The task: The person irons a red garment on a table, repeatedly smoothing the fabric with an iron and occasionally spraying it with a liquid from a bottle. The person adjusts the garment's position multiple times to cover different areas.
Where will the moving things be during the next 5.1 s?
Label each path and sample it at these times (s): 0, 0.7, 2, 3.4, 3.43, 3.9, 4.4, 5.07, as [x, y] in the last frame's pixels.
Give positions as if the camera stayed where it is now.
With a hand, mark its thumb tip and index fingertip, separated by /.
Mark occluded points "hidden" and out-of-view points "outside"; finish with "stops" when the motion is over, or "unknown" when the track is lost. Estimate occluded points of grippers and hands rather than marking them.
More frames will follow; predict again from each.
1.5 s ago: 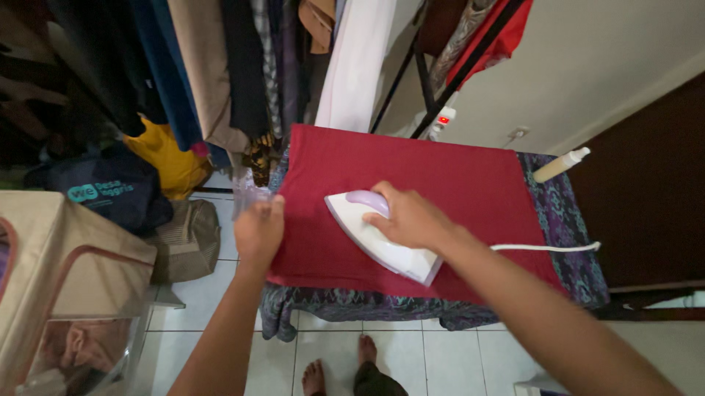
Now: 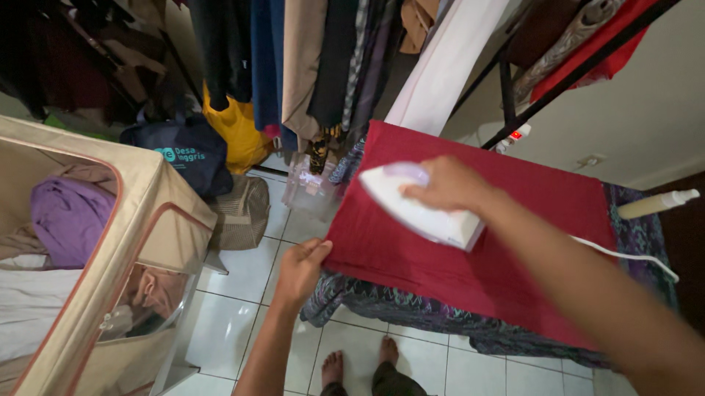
white and purple iron: [423, 205] [406, 262] [493, 271] [593, 294] [597, 290] [568, 296] [608, 306] [627, 314]
red garment: [468, 236] [482, 228] [481, 231] [515, 234] [515, 235] [511, 235] [508, 231] [504, 229]
left hand: [327, 243]/[329, 259] [320, 249]/[322, 259] [320, 248]/[316, 258] [463, 282]/[465, 279] [463, 282]/[465, 280] [458, 279]/[460, 277] [453, 277]/[454, 277] [451, 276]/[451, 275]
right hand: [403, 193]/[421, 182] [397, 270]/[405, 252] [485, 277]/[492, 259] [593, 307]/[594, 290] [593, 303]/[595, 286] [567, 308]/[564, 289] [607, 318]/[603, 299] [624, 324]/[620, 306]

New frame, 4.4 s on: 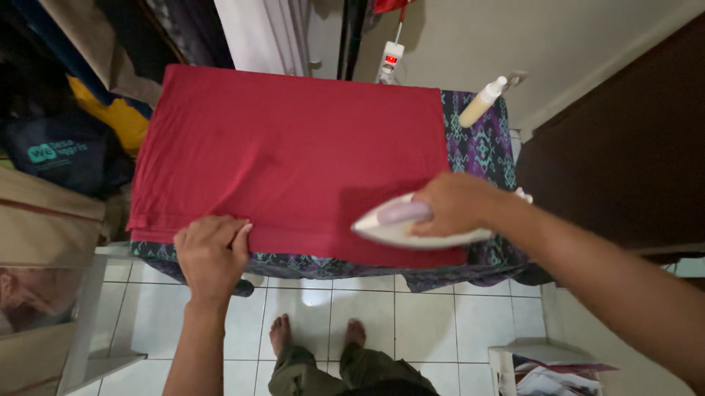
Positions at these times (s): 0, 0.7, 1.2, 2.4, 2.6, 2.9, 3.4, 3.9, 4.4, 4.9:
white and purple iron: [422, 222] [443, 226] [526, 267] [470, 210] [460, 183] [462, 211] [468, 177] [443, 211] [410, 158] [358, 170]
left hand: [247, 226]/[244, 226] [247, 226]/[243, 225] [322, 228]/[324, 224] [386, 230]/[391, 227] [383, 230]/[389, 229] [384, 230]/[388, 229] [385, 235]/[387, 232] [358, 231]/[372, 217] [298, 229]/[306, 223] [170, 192]/[136, 183]
right hand: [416, 234]/[423, 216] [435, 236]/[443, 219] [511, 272]/[514, 260] [463, 179]/[486, 189] [454, 150]/[476, 158] [459, 184]/[479, 193] [461, 146]/[486, 153] [432, 205]/[452, 193] [395, 137]/[421, 125] [343, 164]/[360, 148]

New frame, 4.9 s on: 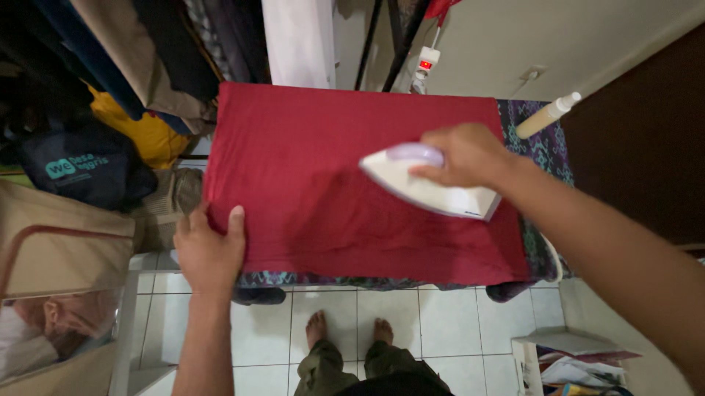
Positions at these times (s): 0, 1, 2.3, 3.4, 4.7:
white and purple iron: [430, 181] [435, 215] [413, 264] [403, 265] [364, 288]
left hand: [240, 210]/[205, 201] [205, 207]/[189, 226] [293, 246]/[291, 241] [222, 258]/[195, 240] [191, 253]/[190, 231]
right hand: [416, 176]/[430, 159] [430, 227]/[437, 207] [395, 269]/[413, 249] [385, 273]/[398, 251] [344, 284]/[372, 264]

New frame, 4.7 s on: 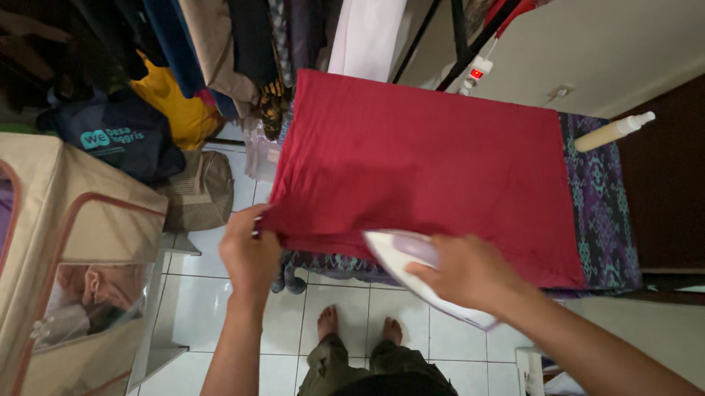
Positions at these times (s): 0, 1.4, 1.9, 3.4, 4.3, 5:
white and purple iron: [427, 275] [640, 258] [532, 182] [443, 219] [511, 195] [531, 235]
red garment: [427, 178] [429, 172] [440, 171] [421, 178] [419, 179] [428, 166]
left hand: [262, 224]/[266, 202] [506, 240]/[505, 241] [480, 254]/[487, 245] [246, 216]/[258, 209] [242, 209]/[245, 211] [293, 211]/[281, 202]
right hand: [410, 269]/[434, 253] [639, 232]/[661, 246] [512, 163]/[533, 157] [436, 235]/[444, 216] [494, 188]/[511, 174] [520, 239]/[531, 221]

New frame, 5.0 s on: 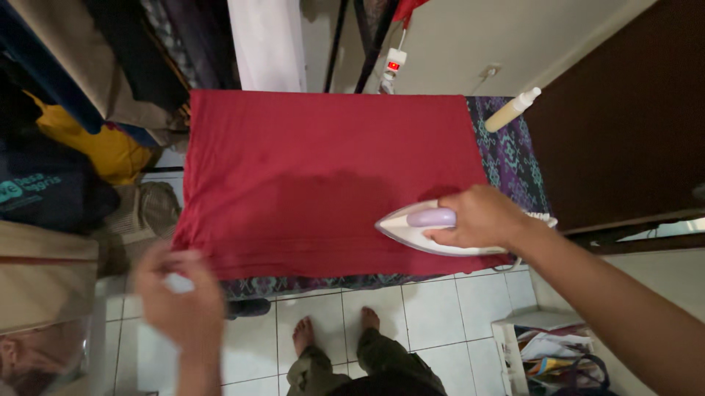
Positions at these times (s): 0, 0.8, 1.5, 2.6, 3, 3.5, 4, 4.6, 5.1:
white and purple iron: [443, 229] [508, 220] [498, 220] [450, 184] [415, 187] [482, 192] [412, 173] [421, 175] [350, 203]
left hand: [189, 254]/[170, 248] [425, 247]/[427, 230] [430, 237]/[429, 241] [385, 163]/[371, 125] [354, 152]/[340, 113] [353, 153]/[338, 114] [352, 217]/[328, 167] [297, 229]/[265, 188] [194, 149]/[193, 166]
right hand: [431, 235]/[442, 214] [490, 192]/[515, 197] [482, 193]/[508, 200] [440, 140]/[463, 158] [401, 149]/[423, 160] [472, 152]/[493, 171] [394, 130]/[420, 147] [401, 134]/[431, 150] [325, 179]/[355, 175]

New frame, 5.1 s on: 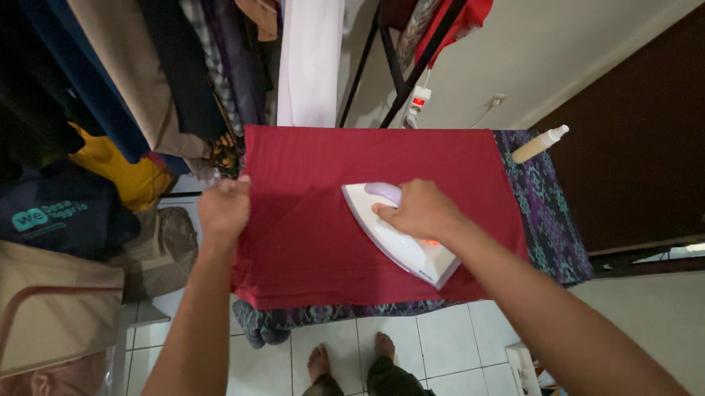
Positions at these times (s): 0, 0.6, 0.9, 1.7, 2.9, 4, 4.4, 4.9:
white and purple iron: [400, 233] [406, 236] [425, 262] [549, 318] [604, 205] [604, 224] stops
red garment: [377, 216] [372, 212] [383, 210] [383, 210] [414, 208] [404, 213] [411, 219] [411, 226]
left hand: [247, 178]/[244, 194] [231, 167]/[225, 177] [263, 166]/[244, 148] [464, 247]/[455, 205] [555, 277]/[561, 273] [216, 279]/[212, 251] [236, 320]/[242, 298] [258, 358]/[269, 345]
right hand: [377, 210]/[402, 205] [386, 222]/[408, 212] [408, 248]/[425, 239] [534, 287]/[542, 281] [624, 221]/[607, 217] [585, 281]/[586, 276] [602, 293]/[602, 288] [588, 296]/[587, 290]

